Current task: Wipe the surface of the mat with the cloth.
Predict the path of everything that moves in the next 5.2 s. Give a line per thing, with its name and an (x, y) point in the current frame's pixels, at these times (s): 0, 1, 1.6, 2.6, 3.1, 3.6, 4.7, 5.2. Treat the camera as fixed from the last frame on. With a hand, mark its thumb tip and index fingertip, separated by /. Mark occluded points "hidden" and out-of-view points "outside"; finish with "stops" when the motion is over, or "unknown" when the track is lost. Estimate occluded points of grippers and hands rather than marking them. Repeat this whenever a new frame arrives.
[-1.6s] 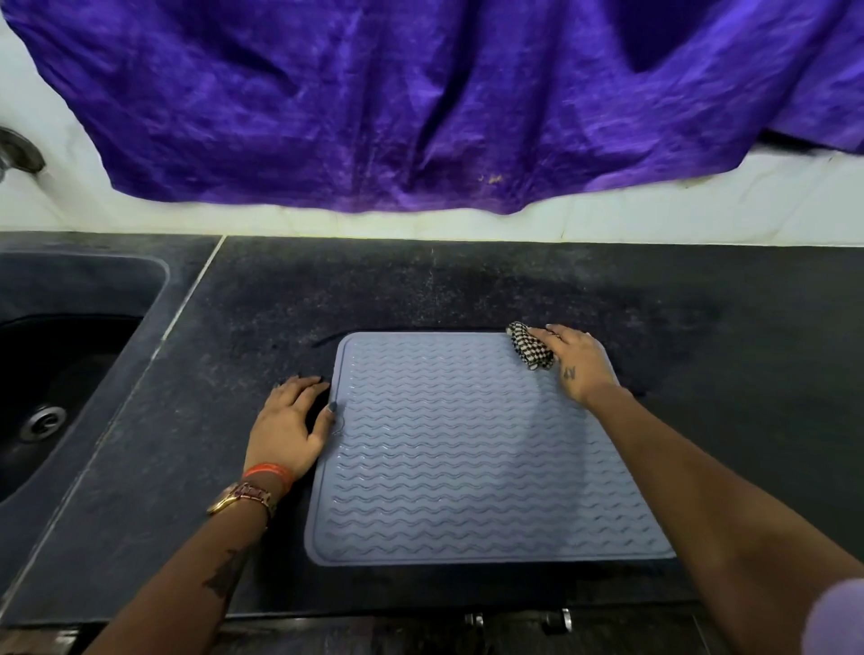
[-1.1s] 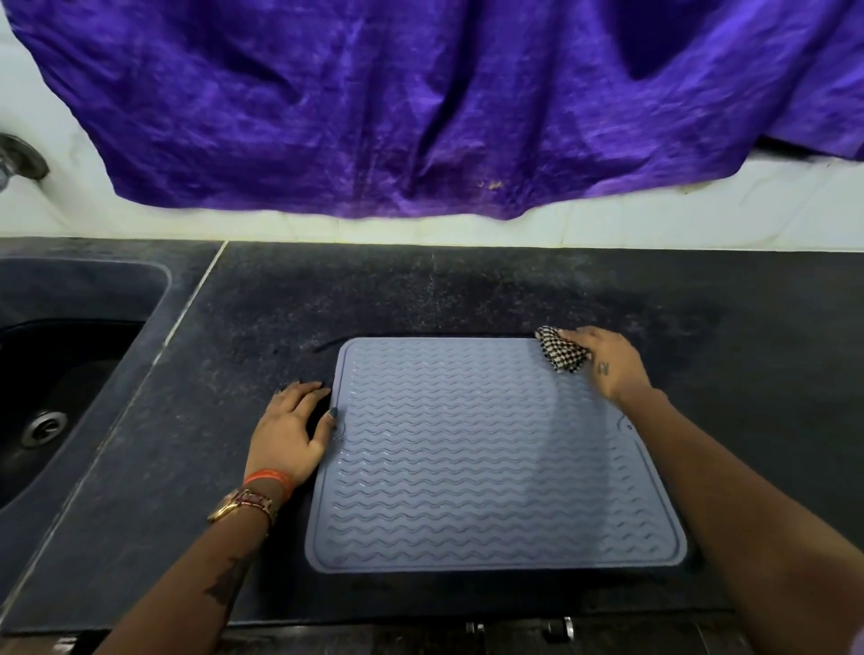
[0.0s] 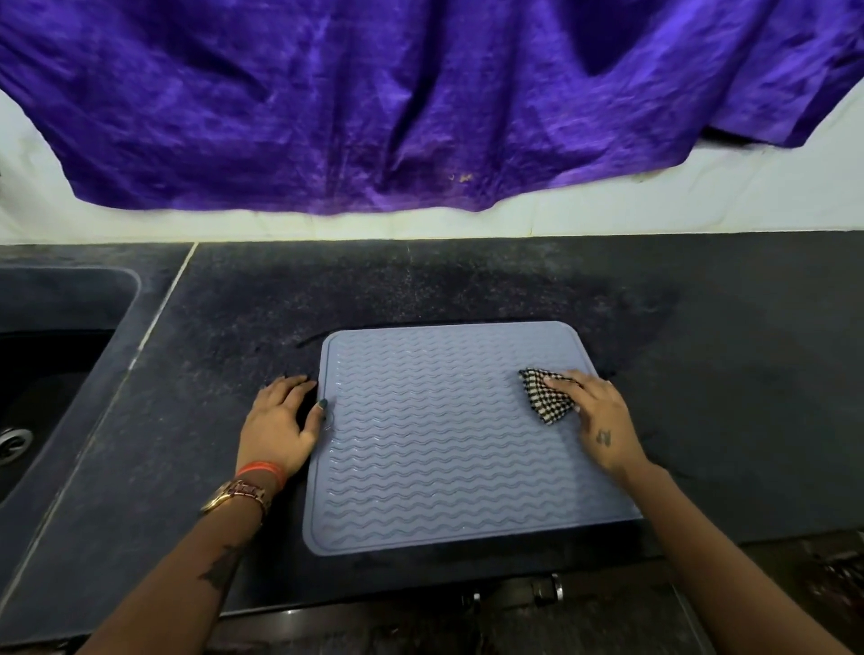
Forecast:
black and white checkered cloth: (548, 396) (578, 466) (581, 502) (485, 527) (391, 534) (307, 545) (332, 341) (296, 342)
left hand: (320, 406)/(311, 386) (321, 408)/(311, 389) (323, 408)/(311, 386) (323, 410)/(312, 386) (324, 403)/(314, 384) (311, 398)/(311, 379) (305, 396)/(304, 374) (288, 373)/(289, 360)
right hand: (584, 416)/(551, 385) (618, 490)/(585, 454) (628, 525)/(590, 489) (526, 548)/(492, 517) (434, 542)/(399, 512) (353, 535)/(309, 515) (356, 347)/(339, 325) (303, 353)/(305, 333)

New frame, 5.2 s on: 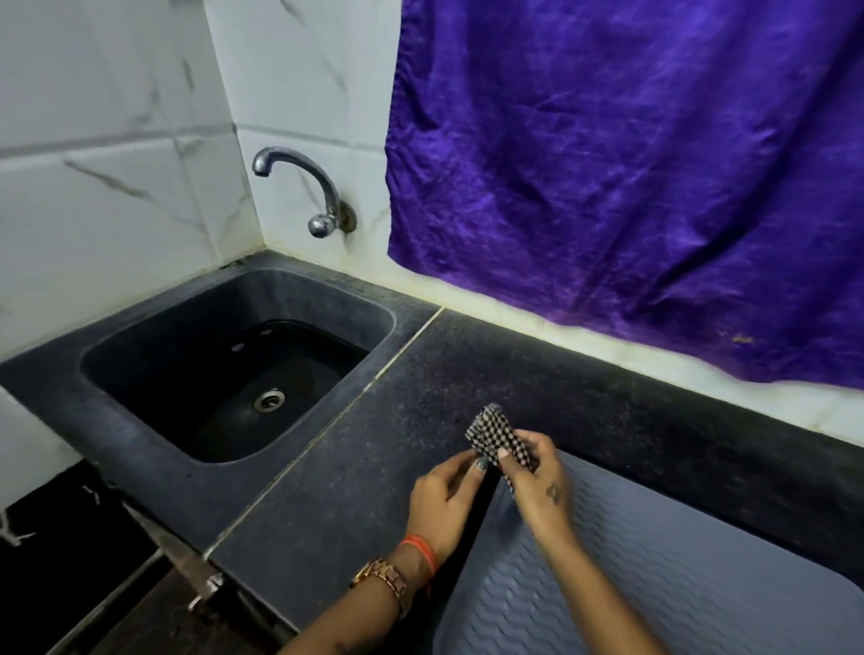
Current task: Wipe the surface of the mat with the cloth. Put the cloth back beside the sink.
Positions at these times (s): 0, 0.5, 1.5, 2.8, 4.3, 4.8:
black and white checkered cloth: (497, 438) (351, 442) (249, 325) (262, 252) stops
left hand: (481, 465)/(485, 452) (337, 397)/(376, 410) (253, 323)/(256, 320) (257, 254)/(264, 248) (260, 273)/(258, 268) (345, 355)/(344, 342)
right hand: (499, 451)/(508, 433) (364, 441)/(373, 422) (247, 334)/(249, 329) (264, 266)/(273, 254) (266, 271)/(278, 265) (356, 366)/(361, 349)

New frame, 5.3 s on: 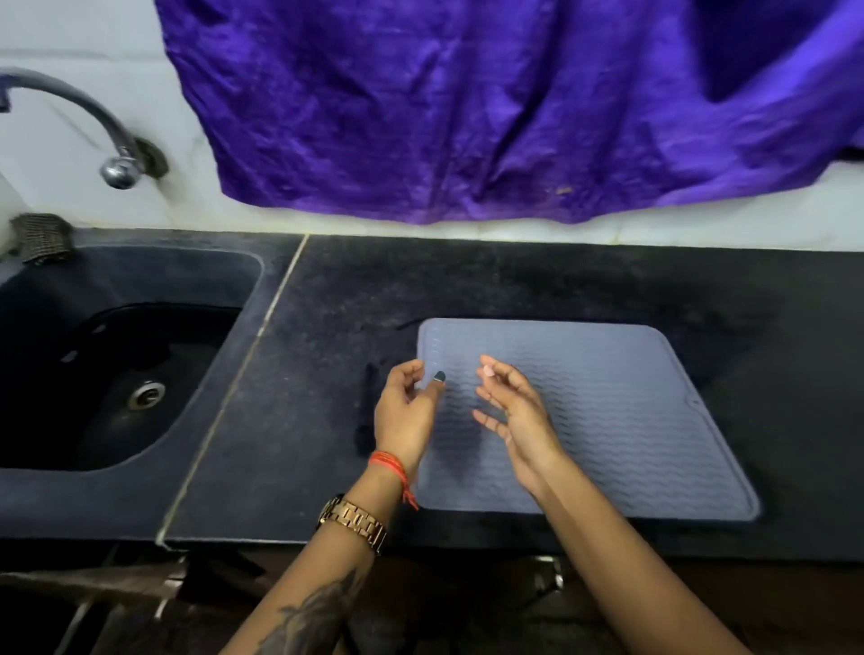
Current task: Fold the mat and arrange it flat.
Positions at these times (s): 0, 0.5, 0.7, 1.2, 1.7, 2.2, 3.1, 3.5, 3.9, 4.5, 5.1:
gray silicone drying mat: (567, 413) (567, 413) (567, 413) (554, 416) (522, 418) (500, 411) (493, 413) (498, 397) (460, 373) (374, 404) (376, 405)
left hand: (441, 378)/(427, 361) (516, 399)/(497, 378) (508, 396)/(487, 375) (467, 391)/(448, 372) (439, 397)/(436, 385) (420, 387)/(428, 387) (430, 389)/(426, 389) (441, 385)/(438, 378) (411, 408)/(387, 395) (344, 449)/(330, 463) (284, 406)/(249, 383)
right hand: (479, 374)/(475, 360) (647, 402)/(645, 391) (696, 407)/(707, 398) (697, 418)/(710, 417) (540, 387)/(550, 375) (434, 419)/(434, 397) (543, 387)/(568, 385) (545, 376)/(540, 369) (487, 323)/(473, 316) (382, 344)/(374, 331) (456, 394)/(465, 359)

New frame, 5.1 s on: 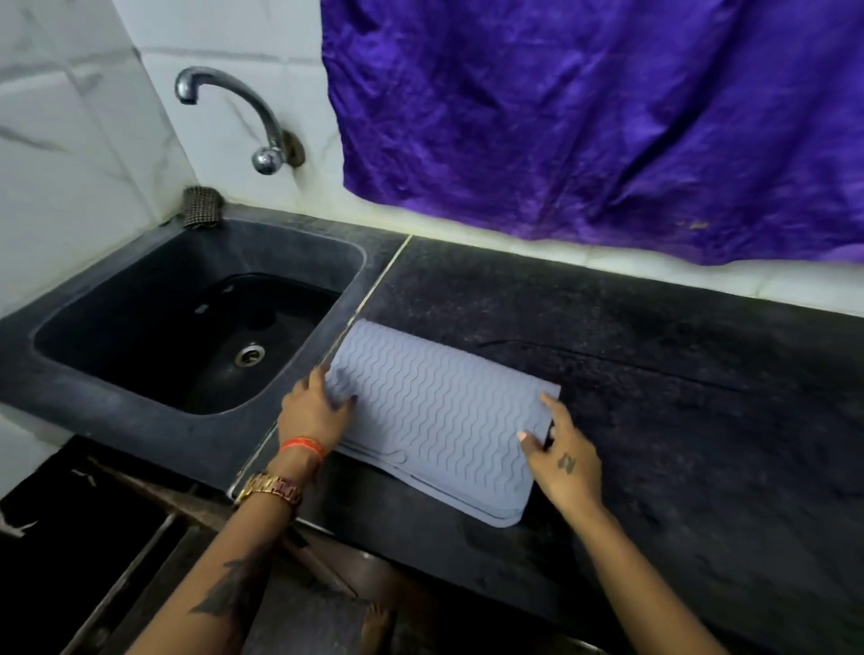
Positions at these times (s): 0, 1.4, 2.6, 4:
gray silicone drying mat: (439, 416) (457, 366) (441, 357) (422, 347)
left hand: (353, 398)/(328, 367) (405, 261)/(405, 273) (396, 261)/(391, 266) (329, 381)/(316, 379)
right hand: (523, 429)/(540, 394) (563, 309)/(565, 322) (535, 291)/(535, 301) (500, 430)/(520, 407)

